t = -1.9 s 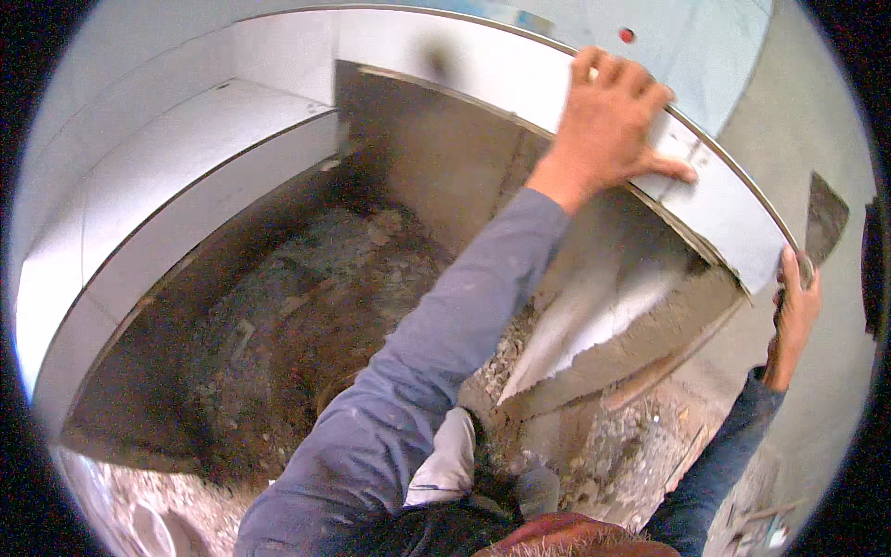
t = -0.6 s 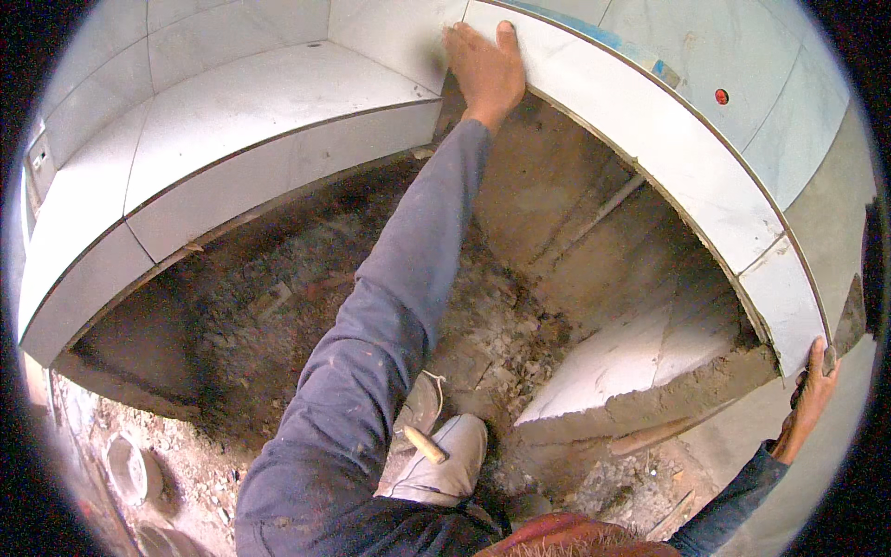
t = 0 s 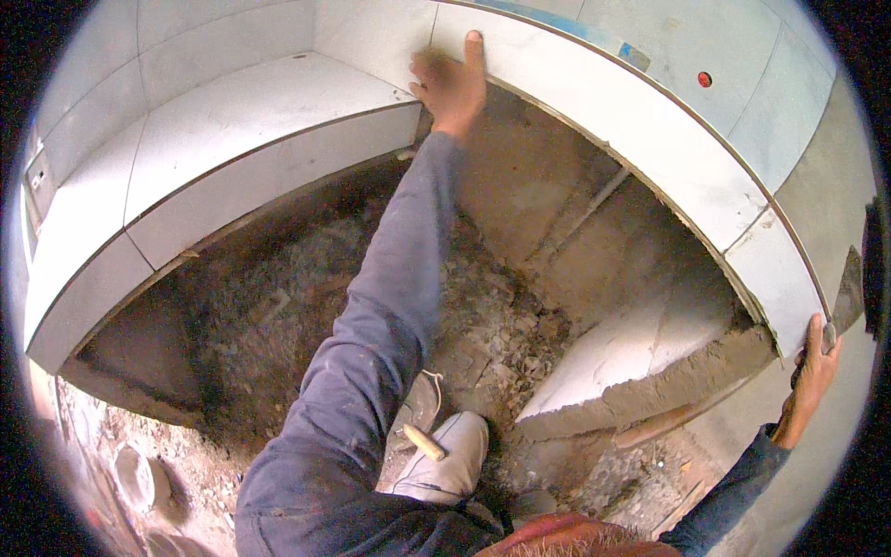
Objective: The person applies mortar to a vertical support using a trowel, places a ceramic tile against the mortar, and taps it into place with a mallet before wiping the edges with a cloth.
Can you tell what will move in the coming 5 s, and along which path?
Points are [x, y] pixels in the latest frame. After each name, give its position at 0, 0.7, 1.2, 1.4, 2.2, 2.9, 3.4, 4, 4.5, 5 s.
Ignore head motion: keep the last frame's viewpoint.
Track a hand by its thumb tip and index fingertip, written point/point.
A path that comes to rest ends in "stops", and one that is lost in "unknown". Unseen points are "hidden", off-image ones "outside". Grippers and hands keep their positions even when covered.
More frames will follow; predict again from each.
small white ceramic tile with mortared back: [777, 281] [770, 277] [761, 270] [760, 266] [771, 279] [718, 314] [671, 350] [368, 361] [298, 453] [304, 456]
wide putty knife with dark handle: [845, 299] [848, 305] [850, 299] [848, 292] [847, 326] [691, 449] [757, 475] [662, 480] [639, 465] [783, 328]
left hand: [479, 37]/[422, 50] [631, 74]/[628, 36] [684, 111]/[681, 85] [745, 226]/[774, 178] [753, 244]/[776, 182] [727, 311]/[736, 303] [636, 323]/[692, 299] [324, 362]/[379, 345] [276, 443]/[293, 438] [282, 444]/[271, 443]
right hand: [817, 318]/[819, 324] [818, 315]/[821, 321] [817, 310]/[820, 314] [814, 311]/[818, 308] [820, 322]/[823, 315] [733, 419]/[748, 419] [729, 469]/[735, 459] [643, 503]/[645, 504] [637, 502]/[643, 491] [768, 397]/[768, 384]

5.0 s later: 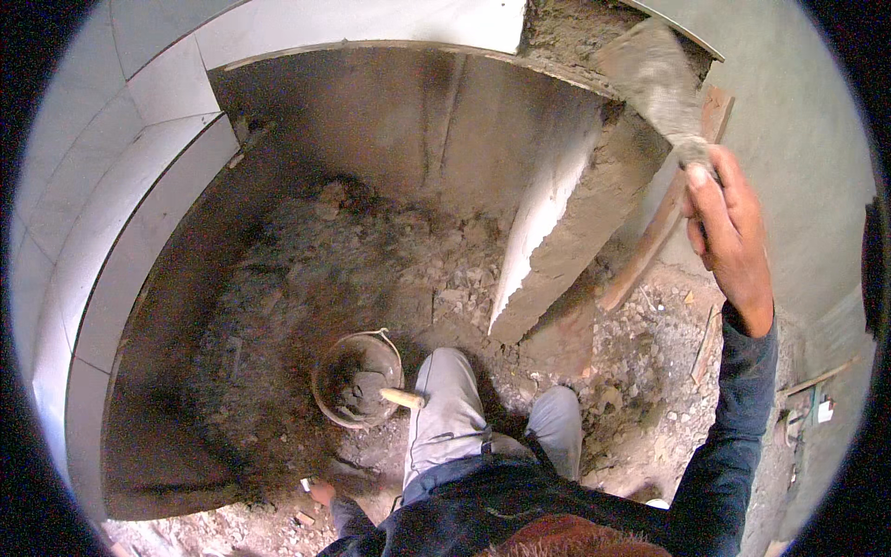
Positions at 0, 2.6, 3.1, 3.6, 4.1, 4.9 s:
wide putty knife with dark handle: [661, 91] hidden [740, 189] [626, 37] [609, 29] [610, 26]
right hand: [692, 174]/[687, 162] [615, 457]/[623, 448] [764, 264]/[777, 222] [700, 83]/[680, 36] [688, 67]/[660, 21] [683, 68]/[658, 26]

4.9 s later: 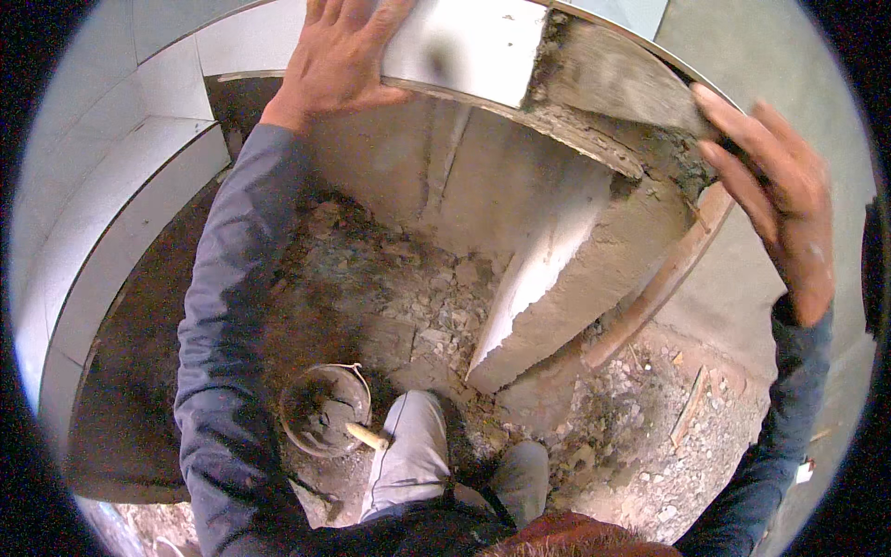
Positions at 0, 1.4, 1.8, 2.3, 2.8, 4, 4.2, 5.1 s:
wide putty knife with dark handle: [640, 86] [620, 79] [620, 89] [621, 76] [617, 81] [611, 75] [650, 105] [631, 97]
right hand: [717, 149]/[699, 95] [686, 130]/[685, 86] [678, 137]/[705, 118] [681, 113]/[699, 110] [671, 124]/[695, 116] [667, 114]/[684, 109] [697, 148]/[706, 144] [684, 145]/[700, 140]

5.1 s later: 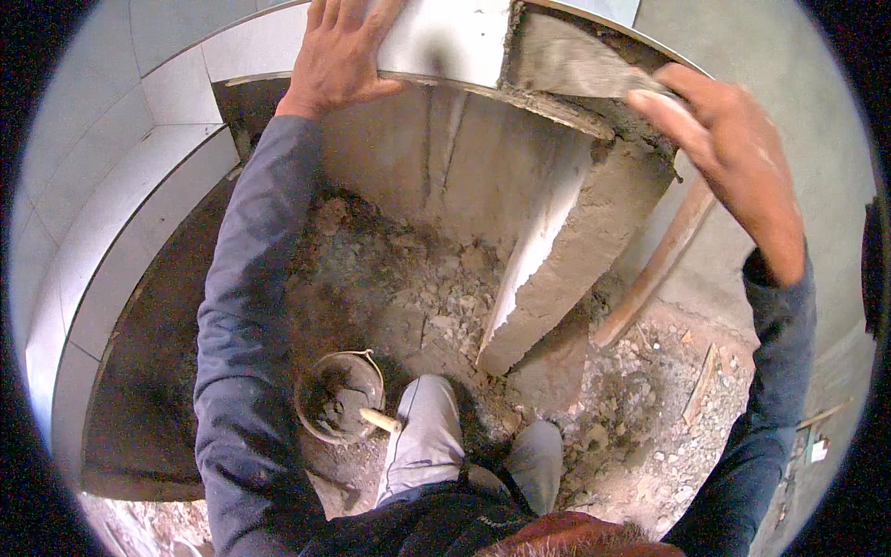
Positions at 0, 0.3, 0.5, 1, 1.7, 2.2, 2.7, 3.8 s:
wide putty knife with dark handle: [592, 67] [581, 61] [589, 60] [566, 51] [574, 57] [573, 60] [581, 57] [602, 64]
right hand: [642, 101]/[663, 99] [644, 98]/[664, 99] [647, 92]/[660, 98] [618, 74]/[643, 77] [627, 89]/[660, 89] [624, 90]/[662, 89] [633, 90]/[656, 89] [645, 95]/[660, 103]

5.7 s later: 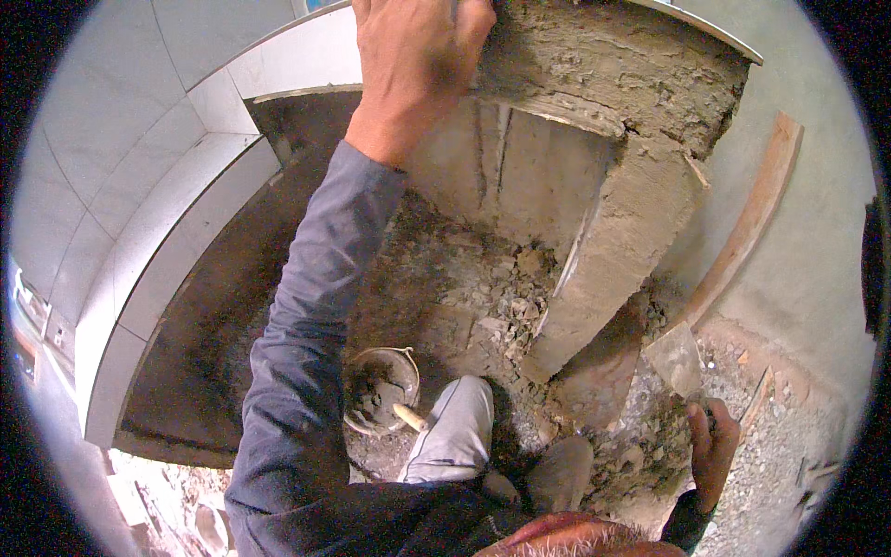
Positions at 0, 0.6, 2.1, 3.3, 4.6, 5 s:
small white ceramic tile with mortared back: hidden hidden [380, 469] [325, 400] [372, 395] [379, 401]
wide putty knife with dark handle: [678, 368] [681, 449] hidden hidden hidden hidden
pointed trowel with wooden handle: [394, 408] [394, 408] [394, 408] [398, 410] [350, 370] [354, 368]
left hand: outside [296, 373]/[301, 348] [344, 475]/[354, 477] [267, 431]/[281, 406] [286, 424]/[312, 398] [283, 428]/[310, 399]
right hand: [697, 406]/[698, 418] [665, 479]/[668, 475] [496, 394]/[494, 386] [408, 411]/[412, 404] [390, 409]/[392, 389] [400, 403]/[398, 383]

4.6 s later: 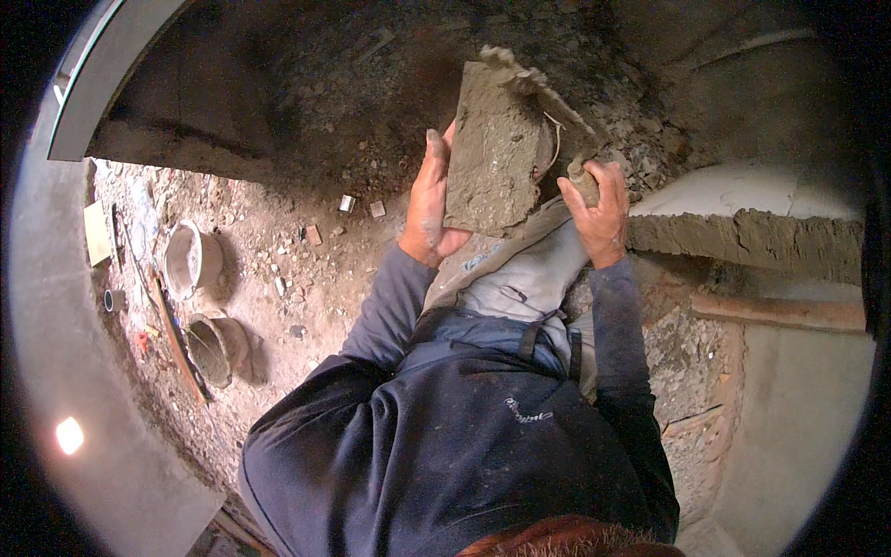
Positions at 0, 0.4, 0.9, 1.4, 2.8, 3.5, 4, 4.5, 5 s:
small white ceramic tile with mortared back: [493, 150] [506, 163] [491, 140] [483, 116] [474, 120] [409, 107] [431, 96] [600, 75] [798, 164]
pointed trowel with wooden handle: [560, 111] [571, 114] [569, 161] [553, 111] [540, 120] [617, 138] [545, 127] [544, 199] hidden
left hand: [429, 130]/[477, 114] [437, 133]/[494, 114] [407, 114]/[471, 94] [411, 99]/[459, 74] [419, 111]/[457, 100] [362, 110]/[417, 85] [387, 97]/[439, 68] [628, 88]/[565, 32] [827, 188]/[757, 75]
right hand: [563, 183]/[588, 164] [581, 184]/[606, 165] [603, 206]/[612, 189] [634, 146]/[617, 158] [575, 183]/[581, 171] [625, 216]/[625, 201] [560, 188]/[569, 166] [618, 169]/[631, 162] [793, 257]/[816, 286]

